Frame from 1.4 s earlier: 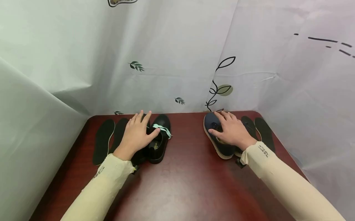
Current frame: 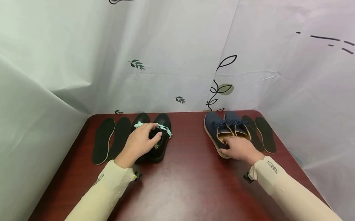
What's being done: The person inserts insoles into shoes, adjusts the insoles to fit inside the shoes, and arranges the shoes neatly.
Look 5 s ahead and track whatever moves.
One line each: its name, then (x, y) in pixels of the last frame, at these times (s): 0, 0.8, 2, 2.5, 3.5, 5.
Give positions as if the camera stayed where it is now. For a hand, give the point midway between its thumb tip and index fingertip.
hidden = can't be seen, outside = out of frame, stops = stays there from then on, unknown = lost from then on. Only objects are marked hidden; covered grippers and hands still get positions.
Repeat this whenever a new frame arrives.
navy blue lace-up shoe: (218, 134) (219, 135) (205, 127) (195, 130) (191, 139) (193, 152)
left hand: (157, 130) (163, 132) (178, 129) (181, 128) (179, 138) (186, 145)
right hand: (222, 149) (224, 155) (212, 154) (204, 160) (195, 167) (193, 181)

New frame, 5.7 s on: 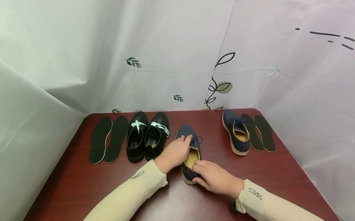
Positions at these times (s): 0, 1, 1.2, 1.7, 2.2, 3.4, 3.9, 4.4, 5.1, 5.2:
right hand: (192, 181) (192, 181) (192, 181) (191, 179) (202, 155) (252, 125) (248, 132) stops

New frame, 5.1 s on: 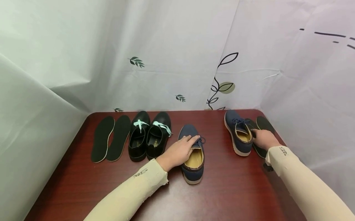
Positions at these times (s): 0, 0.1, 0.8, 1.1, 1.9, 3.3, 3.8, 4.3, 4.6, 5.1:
dark insole: (255, 138) (256, 137) (256, 138) (256, 138) (261, 135) (227, 148) (222, 167) (216, 177) (210, 173) (202, 169)
right hand: (251, 134) (251, 134) (251, 135) (251, 135) (260, 136) (224, 151) (219, 171) (213, 178) (207, 173) (200, 166)

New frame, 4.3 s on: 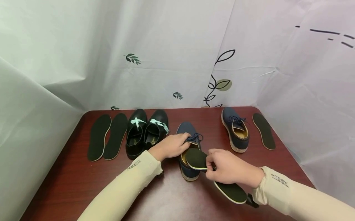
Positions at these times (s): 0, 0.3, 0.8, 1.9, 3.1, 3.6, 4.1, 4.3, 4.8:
dark insole: (215, 174) (208, 170) (201, 166) (199, 165) (193, 161) (192, 159) (189, 156) stops
right hand: (211, 174) (205, 170) (198, 163) (191, 160) (186, 160) (194, 168) (192, 161) (189, 158) (186, 160)

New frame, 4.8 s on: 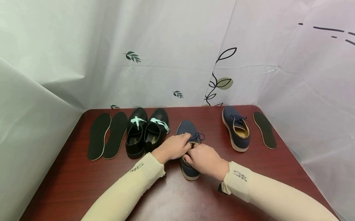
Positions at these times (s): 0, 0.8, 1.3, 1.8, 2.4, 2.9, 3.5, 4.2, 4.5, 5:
navy blue lace-up shoe: (190, 149) (191, 149) (191, 148) (191, 148) (197, 132) (206, 124) (214, 126) (218, 128) stops
dark insole: (190, 155) (191, 154) (191, 154) (191, 154) (200, 140) (210, 133) (216, 132) (219, 130) stops
left hand: (190, 142) (190, 141) (189, 141) (182, 135) (182, 126) (189, 125) (201, 127) (209, 137) (210, 139) (206, 145)
right hand: (187, 160) (186, 176) (187, 176) (190, 173) (200, 160) (210, 151) (215, 149) (217, 144) stops

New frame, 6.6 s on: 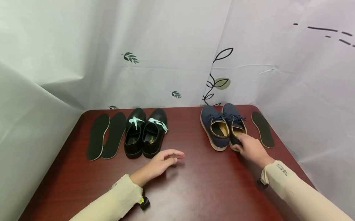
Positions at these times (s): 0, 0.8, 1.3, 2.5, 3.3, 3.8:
navy blue lace-up shoe: (235, 125) (237, 123) (238, 113) (192, 137) (186, 152) (186, 152)
left hand: (179, 159) (176, 156) (177, 148) (178, 133) (178, 145) (175, 146)
right hand: (237, 149) (238, 146) (238, 144) (200, 174) (190, 183) (186, 179)

